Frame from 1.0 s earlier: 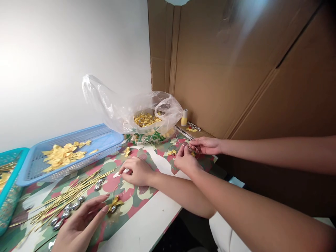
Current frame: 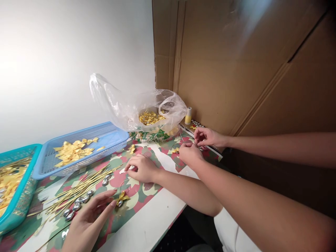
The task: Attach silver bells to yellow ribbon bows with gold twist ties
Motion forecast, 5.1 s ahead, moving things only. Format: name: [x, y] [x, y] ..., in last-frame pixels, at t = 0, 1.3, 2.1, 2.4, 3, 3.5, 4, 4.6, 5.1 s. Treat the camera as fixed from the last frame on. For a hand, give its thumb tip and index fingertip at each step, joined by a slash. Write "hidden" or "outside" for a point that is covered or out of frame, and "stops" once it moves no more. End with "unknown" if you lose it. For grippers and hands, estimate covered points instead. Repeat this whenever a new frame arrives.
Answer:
yellow ribbon bow with silver bell: [122, 200] [122, 200] [122, 200] [122, 200] [122, 200] [122, 200] [122, 200] [124, 194] [125, 193]
left hand: [118, 201]/[116, 194] [117, 203]/[116, 194] [119, 201]/[117, 194] [118, 203]/[117, 194] [118, 203]/[117, 195] [119, 201]/[118, 195] [107, 199]/[107, 194] [117, 202]/[118, 198] [117, 202]/[120, 201]
right hand: [129, 171]/[126, 173] [129, 171]/[125, 173] [130, 171]/[125, 174] [130, 171]/[125, 174] [129, 171]/[126, 174] [129, 171]/[125, 174] [130, 168]/[126, 171] [123, 188]/[116, 188] [119, 180]/[120, 181]

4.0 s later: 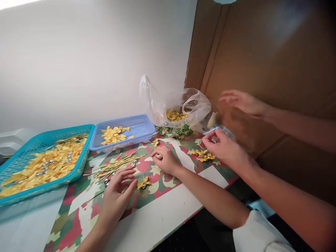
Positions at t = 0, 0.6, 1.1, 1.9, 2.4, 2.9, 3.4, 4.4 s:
yellow ribbon bow with silver bell: [144, 183] [147, 178] [148, 178] [151, 189] [149, 200] [146, 181] stops
gold twist tie: [149, 167] hidden hidden [162, 152] [159, 155] stops
left hand: [137, 178]/[136, 174] [142, 183]/[143, 180] [142, 183]/[144, 183] [141, 193]/[146, 197] [137, 200]/[141, 204] [139, 184]/[141, 185] [142, 186]/[144, 187] [144, 185]/[144, 185]
right hand: [154, 157]/[151, 159] [147, 173]/[142, 171] [145, 165]/[145, 166] [163, 143]/[160, 144] [160, 147]/[157, 147] [157, 148]/[157, 146] [157, 146]/[158, 145] [158, 143]/[160, 144]

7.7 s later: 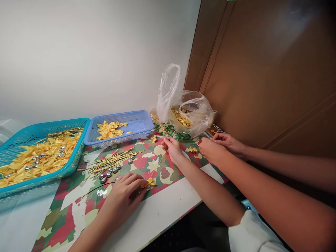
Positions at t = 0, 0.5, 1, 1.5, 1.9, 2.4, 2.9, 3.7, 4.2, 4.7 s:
left hand: [145, 188]/[148, 188] [147, 189]/[150, 190] [147, 190]/[152, 194] [106, 169]/[108, 170] [115, 184]/[117, 185] [128, 184]/[127, 188] [148, 190]/[157, 181] [141, 185]/[147, 183] [141, 185]/[147, 182] [147, 197]/[156, 193]
right hand: [162, 137]/[164, 140] [163, 136]/[164, 138] [166, 134]/[165, 135] [220, 153]/[219, 145] [213, 151]/[211, 149] [213, 171]/[210, 161] [214, 176]/[212, 163] [156, 139]/[157, 142] stops

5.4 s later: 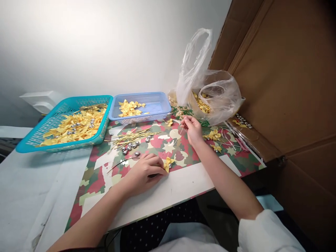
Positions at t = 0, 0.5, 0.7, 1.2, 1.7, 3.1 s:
yellow ribbon bow with silver bell: [169, 164] [171, 161] [170, 163] [171, 166] [170, 170] [167, 173]
gold twist tie: [180, 133] [178, 139] [177, 141] [178, 143] [178, 142] [173, 143]
left hand: [163, 173]/[168, 177] [166, 171]/[171, 168] [166, 170]/[170, 170] [167, 169]/[168, 170] [167, 171]/[170, 169] [143, 156]/[141, 161]
right hand: [183, 116]/[183, 117] [184, 118]/[183, 119] [192, 118]/[191, 118] [188, 117]/[186, 122] [184, 115]/[184, 118] [162, 132]/[161, 130]

